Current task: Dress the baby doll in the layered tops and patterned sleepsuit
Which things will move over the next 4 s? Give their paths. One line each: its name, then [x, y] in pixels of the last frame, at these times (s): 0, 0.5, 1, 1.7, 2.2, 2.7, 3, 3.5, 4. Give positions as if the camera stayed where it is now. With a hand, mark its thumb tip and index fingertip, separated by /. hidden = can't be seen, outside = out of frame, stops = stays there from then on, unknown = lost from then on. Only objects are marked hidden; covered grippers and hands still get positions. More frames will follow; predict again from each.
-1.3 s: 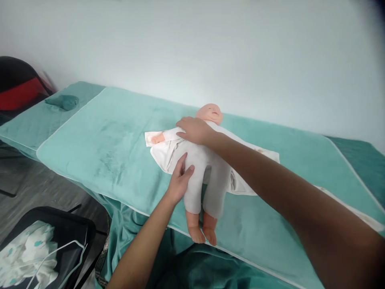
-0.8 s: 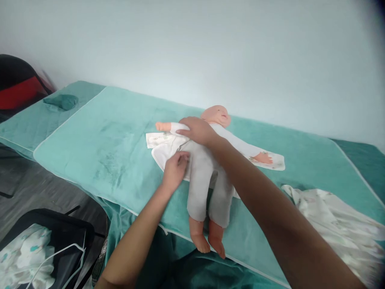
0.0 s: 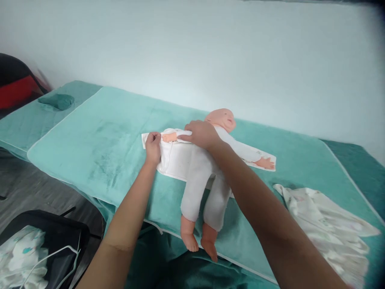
baby doll: [205, 161] [203, 163] [207, 158] [201, 154] [199, 155] [199, 155] [198, 155] [199, 155] [202, 153]
white patterned baby top: [174, 159] [176, 153] [177, 155] [179, 136] [182, 147] [173, 145] [172, 148] [177, 144] [196, 141]
left hand: [159, 135]/[161, 136] [179, 144]/[179, 144] [176, 140]/[178, 138] [188, 137]/[191, 136] [177, 151]/[182, 146] [149, 140]/[153, 131] [143, 146]/[147, 136] [176, 163]/[174, 163] [204, 158]/[204, 161]
right hand: [179, 135]/[185, 135] [186, 134]/[185, 131] [241, 143]/[237, 145] [223, 146]/[223, 139] stops

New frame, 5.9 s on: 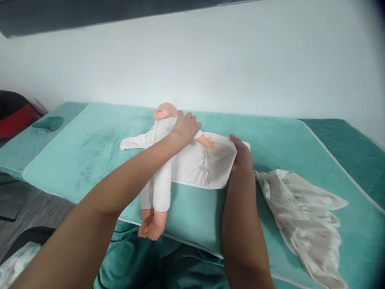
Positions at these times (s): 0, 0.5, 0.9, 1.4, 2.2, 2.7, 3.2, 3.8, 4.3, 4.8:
baby doll: [161, 157] [173, 157] [168, 154] [168, 155] [168, 154] [170, 142] [173, 136] stops
white patterned baby top: [196, 161] [196, 160] [177, 149] [171, 152] [172, 145] [175, 133] [177, 130] stops
white patterned baby pants: [303, 215] [303, 215] [303, 215] [303, 215] [303, 215] [303, 215] [303, 215] outside outside outside
left hand: [191, 133]/[197, 132] [202, 135]/[206, 133] [162, 130]/[166, 128] [137, 153]/[140, 147] [150, 157]/[153, 148] [150, 148]/[152, 145] [124, 252]/[130, 247] outside/[122, 270] outside outside/[61, 278]
right hand: [229, 134]/[226, 142] [203, 147]/[206, 130] [194, 167]/[183, 154] [195, 153]/[195, 153] [175, 160]/[182, 150] [180, 162]/[190, 150] [272, 263]/[295, 251] outside outside/[82, 286] outside

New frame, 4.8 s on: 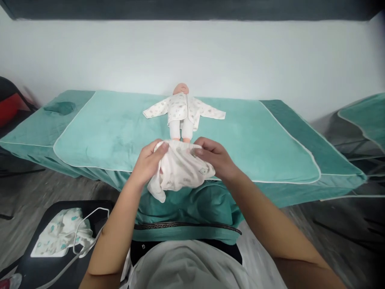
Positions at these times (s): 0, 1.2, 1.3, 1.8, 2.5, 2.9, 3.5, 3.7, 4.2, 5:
white patterned baby pants: [179, 167] [191, 167] [185, 164] [186, 159] [189, 152] [189, 144] [189, 136] [187, 136] [185, 133] [185, 131]
left hand: [167, 142]/[164, 153] [190, 157]/[191, 152] [186, 147]/[186, 144] [185, 141]/[185, 140] [191, 138]/[191, 133] [190, 125]/[191, 120] [188, 116]/[190, 112] [187, 113]/[189, 109] [185, 113]/[185, 113] [187, 122]/[186, 116]
right hand: [194, 151]/[194, 158] [199, 151]/[198, 150] [198, 148]/[197, 147] [196, 142]/[193, 143] [199, 136]/[195, 134] [201, 130]/[198, 128] unknown

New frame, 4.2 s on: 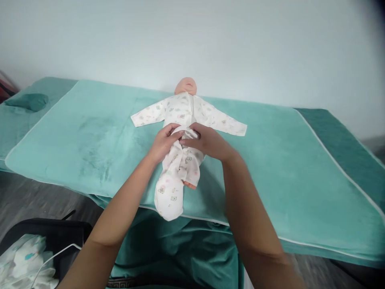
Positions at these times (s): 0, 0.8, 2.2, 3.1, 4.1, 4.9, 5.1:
white patterned baby pants: [180, 167] [181, 166] [181, 179] [180, 181] [178, 165] stops
left hand: [184, 132]/[183, 131] [185, 147]/[185, 135] [172, 168]/[170, 172] [161, 173]/[164, 173] [162, 139]/[159, 145] [158, 141]/[156, 152] [156, 144]/[155, 153]
right hand: [183, 141]/[186, 138] [190, 134]/[192, 135] [180, 159]/[176, 157] [176, 163]/[173, 162] [177, 150]/[173, 148] [176, 152]/[171, 143] [177, 151]/[172, 143]

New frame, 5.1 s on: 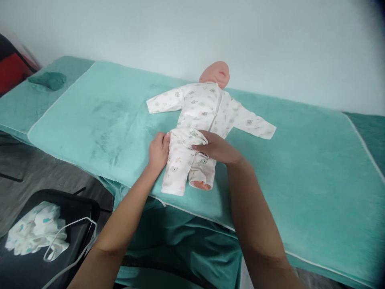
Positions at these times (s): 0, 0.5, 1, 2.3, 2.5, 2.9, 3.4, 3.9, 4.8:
white patterned baby top: [206, 108] [206, 108] [206, 108] [236, 121] [234, 124] [234, 122] [235, 120] [239, 120] [239, 119]
left hand: [168, 134]/[166, 144] [175, 146]/[168, 157] [171, 143]/[168, 153] [150, 115]/[151, 114] [146, 118]/[147, 117] [167, 114]/[167, 108] [169, 101]/[168, 103] [153, 107]/[155, 102] [167, 129]/[169, 126]
right hand: [191, 145]/[185, 136] [188, 146]/[186, 138] [193, 146]/[190, 142] [257, 139]/[259, 139] [258, 149]/[260, 144] [230, 148]/[227, 146] [226, 148]/[223, 147] [227, 148]/[223, 147] [211, 158]/[214, 155]

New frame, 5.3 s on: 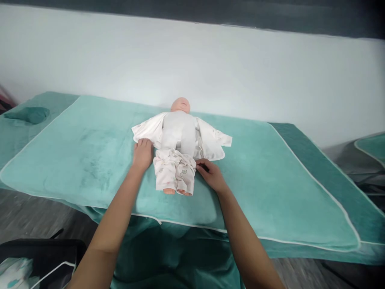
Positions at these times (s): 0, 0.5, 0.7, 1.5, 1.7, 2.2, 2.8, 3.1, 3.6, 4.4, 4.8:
white patterned baby pants: [174, 171] [174, 171] [175, 170] [175, 171] [176, 166] [176, 163] [176, 165] [176, 164] [177, 160] stops
left hand: [151, 147]/[153, 146] [156, 153]/[158, 153] [159, 157]/[160, 151] [159, 163]/[158, 159] [161, 151]/[156, 149] [163, 143]/[162, 140] [162, 145]/[162, 142] [163, 145]/[160, 145] [164, 127]/[162, 129] [166, 122]/[166, 123] [165, 134]/[164, 135]
right hand: [196, 166]/[194, 165] [194, 169]/[195, 165] [193, 169]/[196, 167] [194, 165]/[198, 164] [196, 154]/[201, 154] [194, 145]/[195, 144] [194, 146]/[196, 146] [192, 148]/[195, 148] [196, 132]/[198, 137] [193, 123]/[195, 129] [194, 129]/[194, 129]

